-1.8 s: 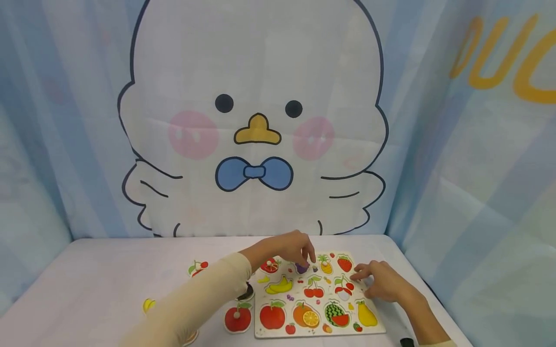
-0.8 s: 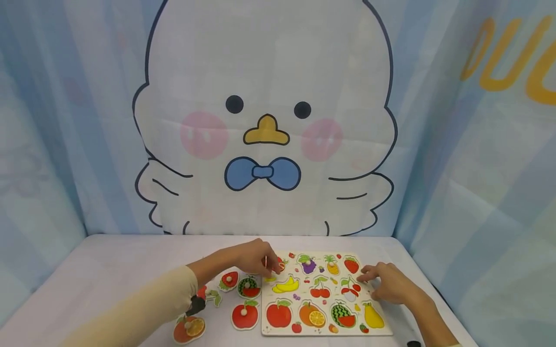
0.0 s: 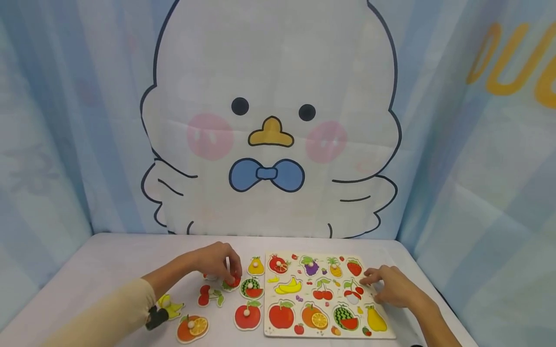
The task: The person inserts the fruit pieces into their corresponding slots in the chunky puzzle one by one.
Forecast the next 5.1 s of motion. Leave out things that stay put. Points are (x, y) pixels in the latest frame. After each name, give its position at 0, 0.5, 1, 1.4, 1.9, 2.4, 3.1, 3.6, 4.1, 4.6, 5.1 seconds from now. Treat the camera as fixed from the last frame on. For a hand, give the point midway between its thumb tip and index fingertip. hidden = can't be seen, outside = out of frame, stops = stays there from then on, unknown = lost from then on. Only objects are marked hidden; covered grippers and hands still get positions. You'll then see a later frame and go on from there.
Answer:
red strawberry puzzle piece: (232, 281) (233, 281) (233, 281) (232, 281) (232, 278) (244, 273) (265, 268) (286, 269) (307, 271) (326, 268) (337, 266)
left hand: (240, 277) (238, 280) (238, 280) (237, 280) (237, 276) (248, 272) (268, 266) (289, 267) (309, 269) (328, 265) (339, 263)

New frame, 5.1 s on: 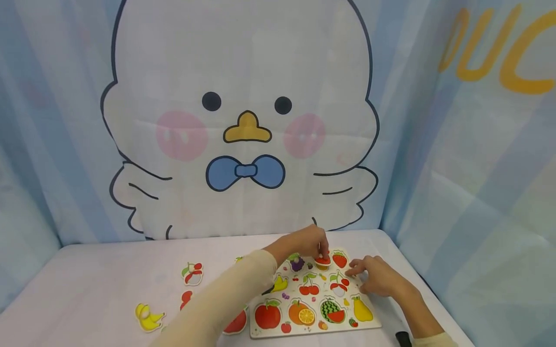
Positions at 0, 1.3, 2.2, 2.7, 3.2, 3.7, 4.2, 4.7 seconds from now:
red strawberry puzzle piece: (322, 260) (340, 260) stops
left hand: (324, 258) (339, 261) (343, 257) (342, 257) (343, 258) (342, 261) (329, 257) (299, 256)

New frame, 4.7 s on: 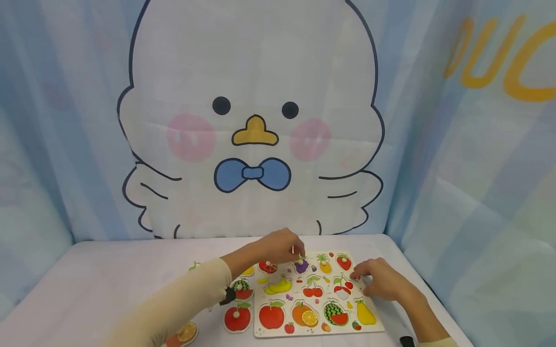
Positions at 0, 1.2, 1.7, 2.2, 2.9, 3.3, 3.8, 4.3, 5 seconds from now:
yellow banana puzzle piece: (157, 314) (157, 314) (157, 314) (158, 315) (157, 315) (161, 307) (177, 301) (200, 295) (232, 292)
left hand: (303, 257) (220, 281) (176, 300) (160, 309) (160, 307) (162, 301) (178, 298) (200, 293) (231, 290)

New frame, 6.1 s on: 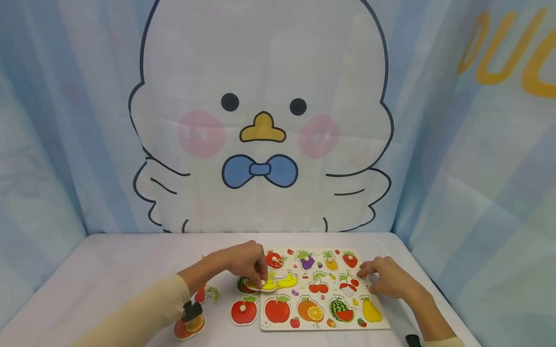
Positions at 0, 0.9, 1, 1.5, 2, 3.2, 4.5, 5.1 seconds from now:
yellow banana puzzle piece: (266, 284) (283, 281) stops
left hand: (266, 283) (287, 279) (288, 279) (289, 280) (289, 281) (272, 267) (212, 288) (212, 289)

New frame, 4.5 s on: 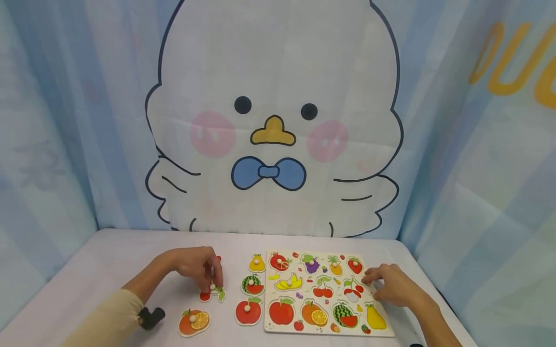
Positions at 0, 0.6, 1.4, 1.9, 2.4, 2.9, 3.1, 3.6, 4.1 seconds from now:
red cherry pair puzzle piece: (211, 292) (211, 291) (212, 291) (211, 292) (210, 292) (210, 291) (213, 290) (225, 287) (241, 285)
left hand: (218, 287) (218, 288) (218, 286) (219, 287) (217, 287) (217, 286) (220, 285) (231, 283) (245, 281)

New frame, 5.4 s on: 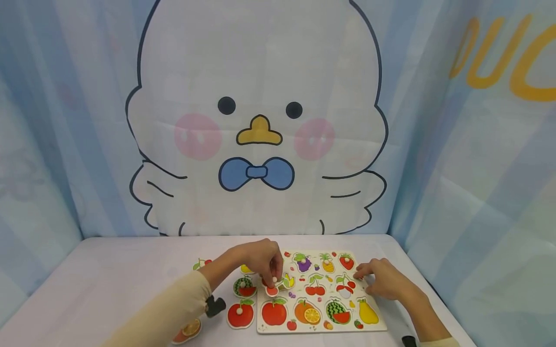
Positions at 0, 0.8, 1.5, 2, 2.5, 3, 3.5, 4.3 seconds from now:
red cherry pair puzzle piece: (276, 286) (296, 284) (312, 285) stops
left hand: (279, 281) (301, 280) (315, 280) (319, 281) (319, 283) (316, 283) (303, 281) (249, 266)

